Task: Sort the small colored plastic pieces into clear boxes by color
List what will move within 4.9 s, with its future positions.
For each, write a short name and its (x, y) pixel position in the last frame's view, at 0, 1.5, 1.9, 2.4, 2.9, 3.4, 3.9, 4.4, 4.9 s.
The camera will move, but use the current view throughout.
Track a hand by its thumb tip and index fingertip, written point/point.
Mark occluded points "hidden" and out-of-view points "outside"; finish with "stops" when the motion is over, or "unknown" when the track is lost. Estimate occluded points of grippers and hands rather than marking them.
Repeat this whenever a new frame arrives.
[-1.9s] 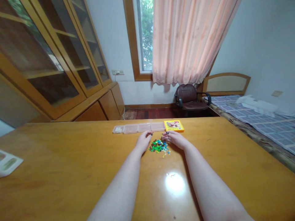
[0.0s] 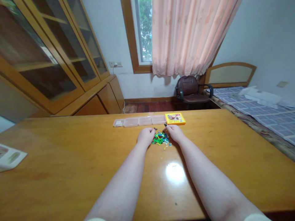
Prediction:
left hand: (154, 130)/(155, 135) (158, 131)/(158, 136) (159, 134)/(160, 134) (156, 131)/(156, 134) (156, 131)/(156, 134) (158, 131)/(157, 136) (157, 131)/(156, 136) (155, 130)/(155, 135) (150, 127)/(151, 132)

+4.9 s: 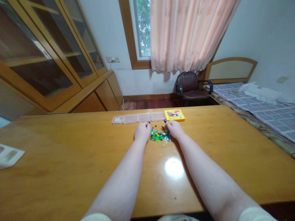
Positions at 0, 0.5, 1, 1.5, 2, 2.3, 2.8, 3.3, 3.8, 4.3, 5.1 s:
left hand: (149, 124)/(150, 128) (152, 125)/(152, 128) (154, 128)/(156, 127) (155, 128)/(154, 132) (155, 128)/(155, 132) (158, 129)/(158, 132) (157, 129)/(157, 132) (158, 130)/(159, 130) (156, 128)/(156, 132) (156, 128)/(156, 133) (154, 126)/(153, 131)
right hand: (165, 122)/(165, 130) (164, 123)/(163, 129) (163, 124)/(162, 129) (163, 124)/(163, 130) (162, 126)/(160, 131) (163, 125)/(162, 131) (163, 123)/(163, 130) (163, 123)/(165, 130) (162, 127)/(160, 132) stops

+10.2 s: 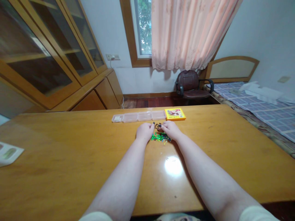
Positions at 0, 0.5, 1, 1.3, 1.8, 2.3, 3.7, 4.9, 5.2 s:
left hand: (154, 124)/(153, 130) (159, 128)/(158, 135) (158, 127)/(156, 133) (161, 131)/(160, 136) (161, 131)/(159, 136) (161, 131)/(158, 136) (160, 130)/(159, 135) (157, 126)/(157, 132) (158, 127)/(157, 132)

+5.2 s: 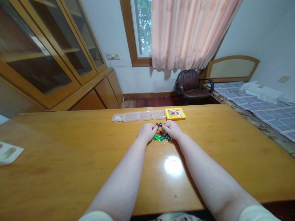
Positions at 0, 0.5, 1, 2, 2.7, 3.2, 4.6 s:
left hand: (158, 126)/(157, 131) (158, 126)/(156, 132) (156, 125)/(156, 128) (163, 133)/(163, 135) (165, 138)/(168, 135) (161, 130)/(161, 132) (162, 132)/(162, 135)
right hand: (161, 125)/(163, 133) (161, 125)/(161, 132) (164, 122)/(162, 126) (165, 123)/(162, 129) (168, 119)/(165, 127) stops

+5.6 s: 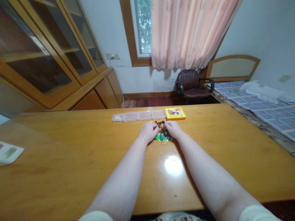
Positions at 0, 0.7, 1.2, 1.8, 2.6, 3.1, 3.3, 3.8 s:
left hand: (158, 127)/(158, 131) (160, 129)/(159, 135) (161, 130)/(159, 136) (158, 127)/(158, 132) (154, 124)/(155, 128) (152, 122)/(155, 125) (150, 122)/(152, 127) (144, 131)/(145, 129)

